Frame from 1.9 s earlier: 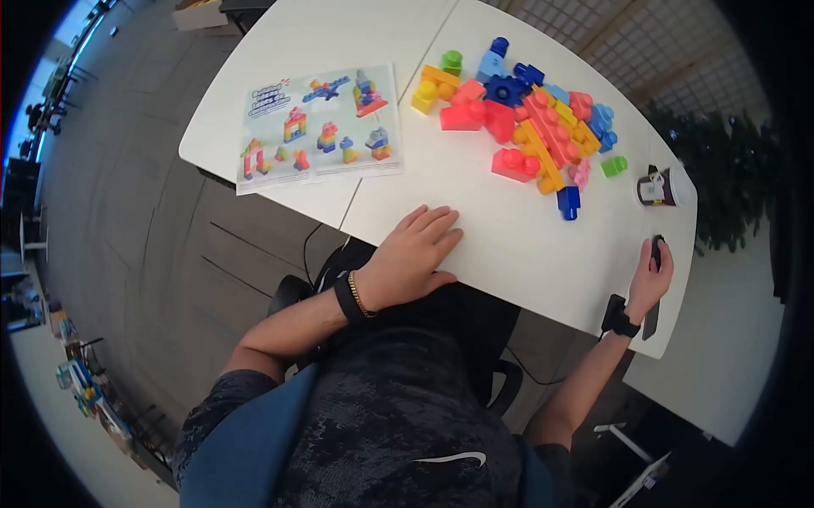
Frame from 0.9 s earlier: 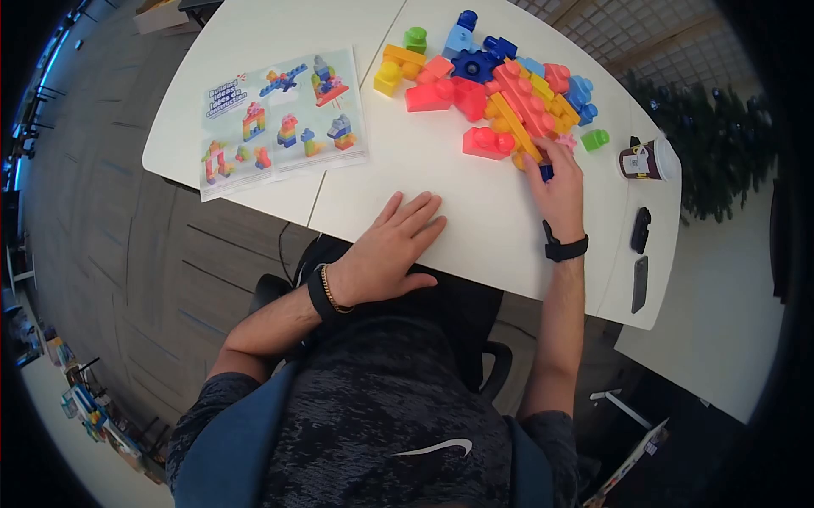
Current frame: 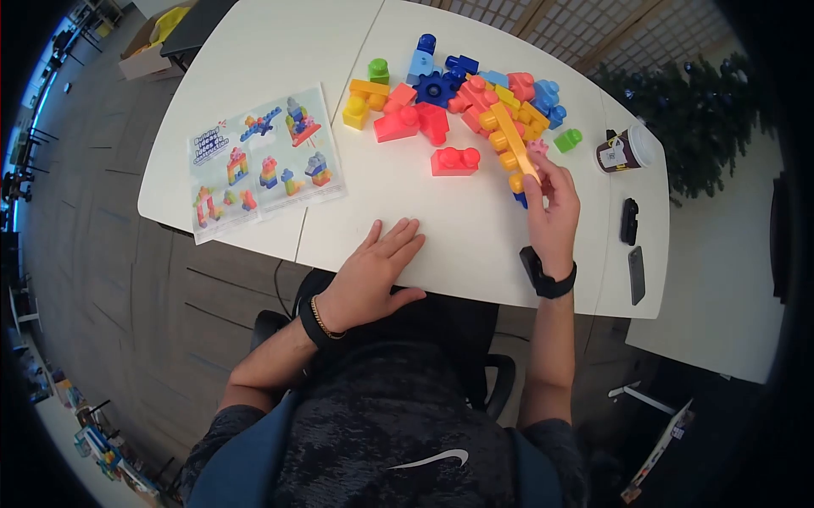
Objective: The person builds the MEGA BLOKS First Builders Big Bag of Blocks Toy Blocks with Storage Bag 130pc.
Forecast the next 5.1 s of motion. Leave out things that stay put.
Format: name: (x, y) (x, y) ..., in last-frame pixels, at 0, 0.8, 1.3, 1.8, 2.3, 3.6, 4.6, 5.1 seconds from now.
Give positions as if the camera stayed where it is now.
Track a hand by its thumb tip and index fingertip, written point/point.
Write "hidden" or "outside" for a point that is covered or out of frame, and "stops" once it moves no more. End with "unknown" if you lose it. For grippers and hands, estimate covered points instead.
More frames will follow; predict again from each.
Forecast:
long yellow four-stud block: (511, 146) (451, 227) (437, 205) (436, 198) (439, 196) (439, 196) (439, 196) (440, 188)
red two-stud block: (455, 161) (455, 161) (455, 161) (455, 161) (453, 152) (435, 224) (440, 218) (442, 213)
red sloped block: (397, 124) (397, 124) (397, 124) (397, 124) (397, 124) (385, 206) (398, 206) (404, 202)
red sloped block: (434, 123) (434, 123) (434, 123) (434, 123) (434, 123) (502, 176) (478, 222) (478, 214)
left hand: (417, 293)/(425, 232) (416, 232)/(416, 199) (407, 215)/(399, 176) (406, 218)/(391, 172) (405, 210)/(385, 169) (375, 213)/(384, 185) (399, 218)/(404, 173) (411, 218)/(417, 163)
right hand: (527, 174)/(530, 151) (495, 214)/(483, 214) (462, 214)/(473, 184) (466, 209)/(473, 185) (464, 162)/(464, 138) (500, 187)/(507, 151) (471, 241)/(479, 193) (461, 230)/(474, 179)

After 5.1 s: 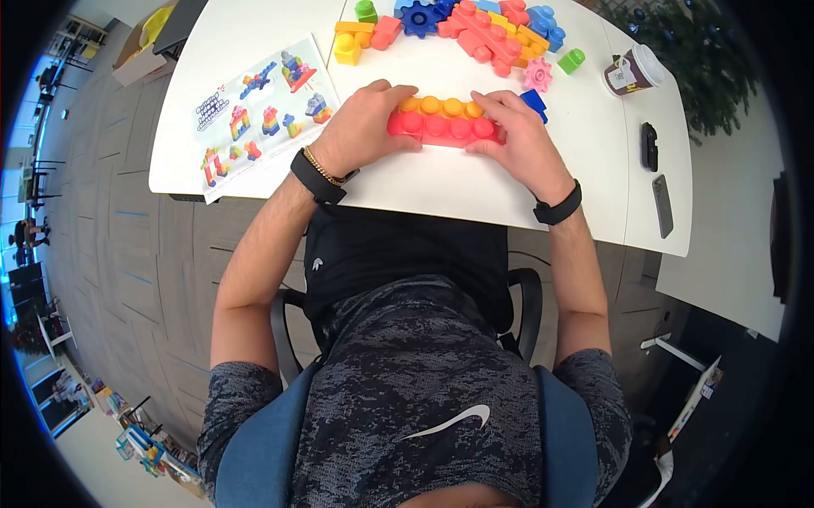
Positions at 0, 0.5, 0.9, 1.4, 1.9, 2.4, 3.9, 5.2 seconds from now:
long coral four-stud block: (488, 32) (488, 32) (488, 32) (486, 32) (471, 38) (442, 75) (444, 100) (447, 104)
left hand: (415, 141)/(413, 85) (420, 132)/(410, 89) (424, 138)/(402, 71) (393, 168)/(343, 94) (385, 113)/(358, 55) (406, 73)/(406, 44) (420, 120)/(420, 80) (421, 137)/(430, 79)
right hand: (470, 147)/(475, 94) (466, 141)/(472, 98) (476, 125)/(486, 78) (503, 48)/(513, 35) (503, 61)/(503, 42) (479, 89)/(473, 68) (479, 99)/(475, 89) (480, 108)/(474, 100)

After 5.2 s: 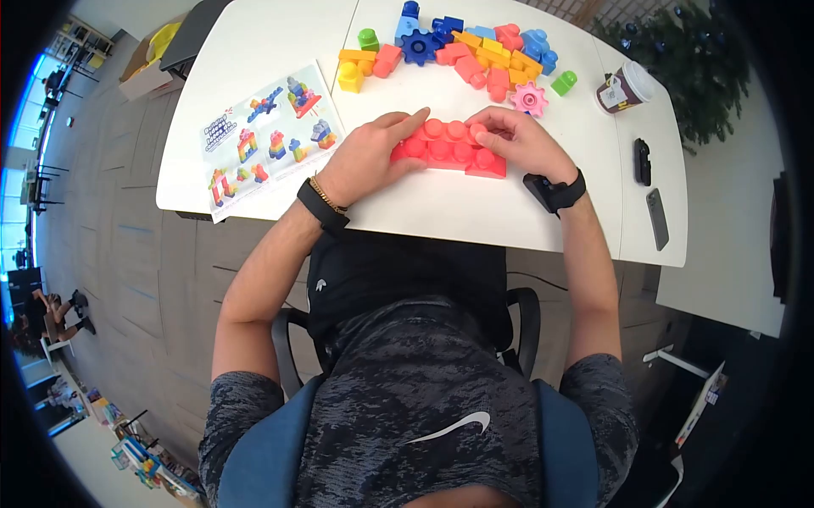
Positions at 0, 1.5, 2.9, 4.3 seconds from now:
yellow two-stud block: (359, 60) (370, 53) (404, 129) (419, 161)
yellow two-stud block: (493, 56) (489, 51) (518, 135) hidden
left hand: (420, 163)/(429, 107) (366, 58)/(358, 50) (392, 131)/(394, 114) (408, 155)/(411, 142)
right hand: (476, 135)/(470, 126) (490, 58)/(494, 42) (520, 127)/(509, 108) (420, 198)/(414, 123)

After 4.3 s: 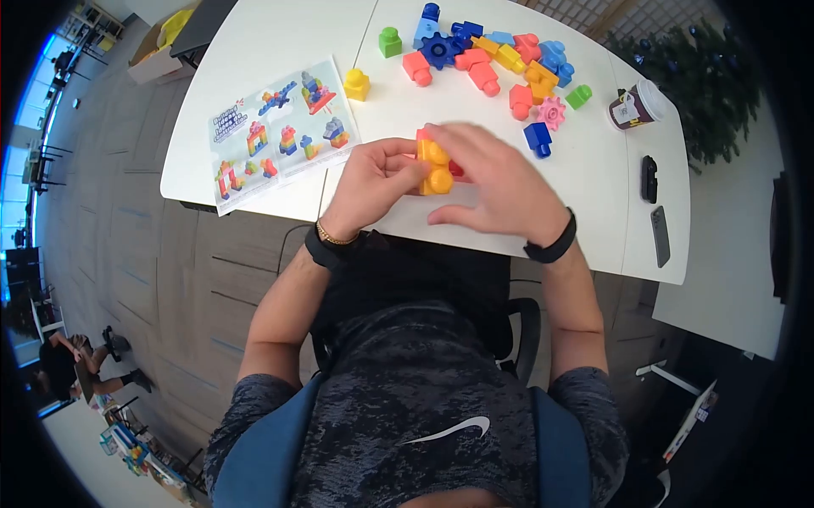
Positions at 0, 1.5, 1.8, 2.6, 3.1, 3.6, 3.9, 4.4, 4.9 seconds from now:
yellow two-stud block: (434, 166) (448, 154) (448, 153) (448, 153) (448, 153) (451, 157) (449, 158) (461, 166) (461, 166)
yellow two-stud block: hidden (467, 163) (472, 156) (472, 156) (472, 156) (475, 161) (472, 162) (485, 170) (485, 170)
yellow two-stud block: (541, 79) (541, 79) (542, 64) (554, 92) (552, 171) (559, 168) (559, 168) (556, 181) (554, 192)
left hand: (424, 160)/(426, 147) (427, 182)/(418, 121) (404, 198)/(376, 124) (437, 182)/(414, 116) (444, 180)/(443, 119) (439, 186)/(443, 126) (439, 189)/(440, 130) (439, 186)/(439, 120) (440, 236)/(442, 213)
right hand: (435, 205)/(434, 130) (445, 183)/(443, 131) (533, 60)/(537, 51) (553, 81)/(543, 69) (546, 164)/(553, 149) (481, 195)/(481, 128) (470, 189)/(477, 134) (478, 187)/(493, 135) (544, 202)/(558, 172)

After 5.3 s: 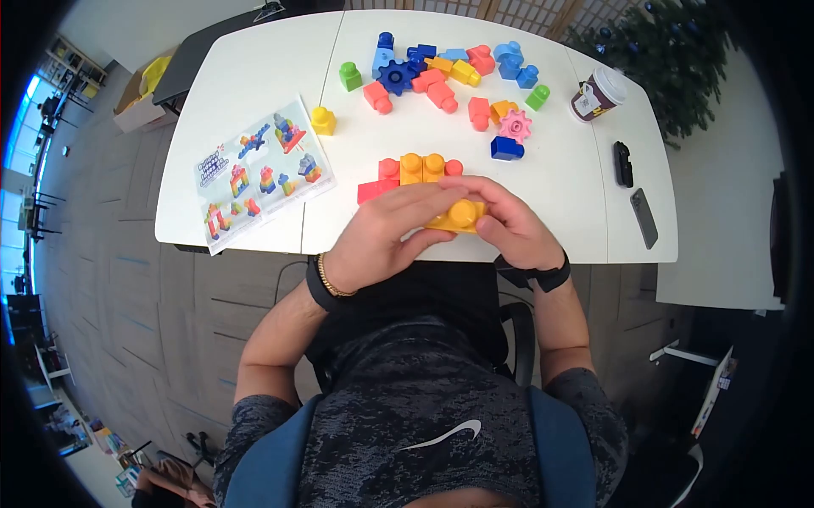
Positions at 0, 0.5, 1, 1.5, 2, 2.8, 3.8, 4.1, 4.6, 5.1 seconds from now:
yellow two-stud block: (457, 215) (424, 160) stops
pink gear piece: (515, 126) (515, 126) (519, 120) (518, 126) (521, 127) hidden (542, 135) (542, 135) hidden hidden
dark blue gear piece: (396, 77) (396, 77) (396, 77) (396, 77) (402, 78) (465, 88) (444, 101) (449, 99) (449, 100) (444, 110)
light blue block with axle peg: (383, 58) (383, 58) (383, 58) (383, 58) (385, 56) (388, 53) (447, 68) (449, 69) (446, 74) (442, 83)
left hand: (449, 239)/(461, 188) (419, 168)/(423, 143) (422, 167)/(426, 137) (391, 65)/(379, 57) (400, 86)/(391, 66) (397, 57)/(382, 37) (409, 89)/(443, 48) (421, 92)/(445, 48) (446, 117)/(441, 51) (450, 135)/(436, 63)
right hand: (474, 215)/(448, 176) (449, 201)/(455, 156) (507, 119)/(524, 100) (509, 127)/(514, 114) (511, 115)/(529, 99) (471, 87)/(474, 71) (451, 121)/(455, 86) (454, 118)/(464, 81) (454, 122)/(460, 86) (449, 129)/(457, 92)

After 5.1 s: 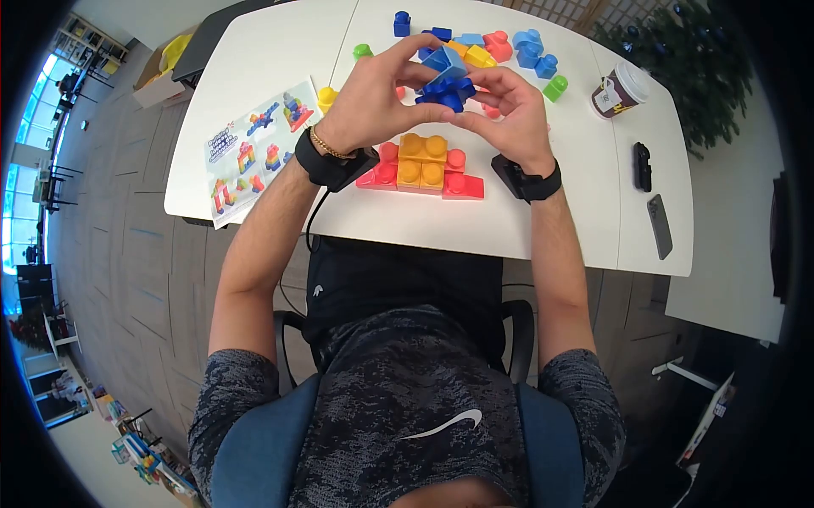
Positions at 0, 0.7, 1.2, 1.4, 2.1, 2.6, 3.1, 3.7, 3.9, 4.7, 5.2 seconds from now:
dark blue gear piece: (446, 93) (449, 92) (452, 92) (453, 93) (455, 99) (450, 113) (451, 131) (462, 145) (469, 151) (464, 164) (402, 93)
light blue block with axle peg: (444, 65) (447, 65) (451, 58) (454, 58) (456, 63) (448, 78) (439, 105) (429, 120) (423, 117) (438, 132) (447, 78)
left hand: (450, 119)/(439, 44) (452, 114)/(440, 43) (467, 120)/(448, 42) (467, 119)/(452, 35) (459, 123)/(452, 37) (455, 138)/(440, 44) (418, 153)/(434, 59) (417, 148)/(433, 69) (419, 163)/(447, 93) (423, 174)/(468, 119) (399, 121)/(379, 45)
right hand: (452, 113)/(462, 75) (454, 115)/(470, 71) (456, 111)/(474, 69) (456, 112)/(478, 73) (457, 119)/(481, 78) (458, 134)/(478, 90) (470, 148)/(466, 95) (482, 155)/(470, 101) (480, 159)/(476, 109) (478, 179)/(475, 107) (429, 140)/(443, 39)

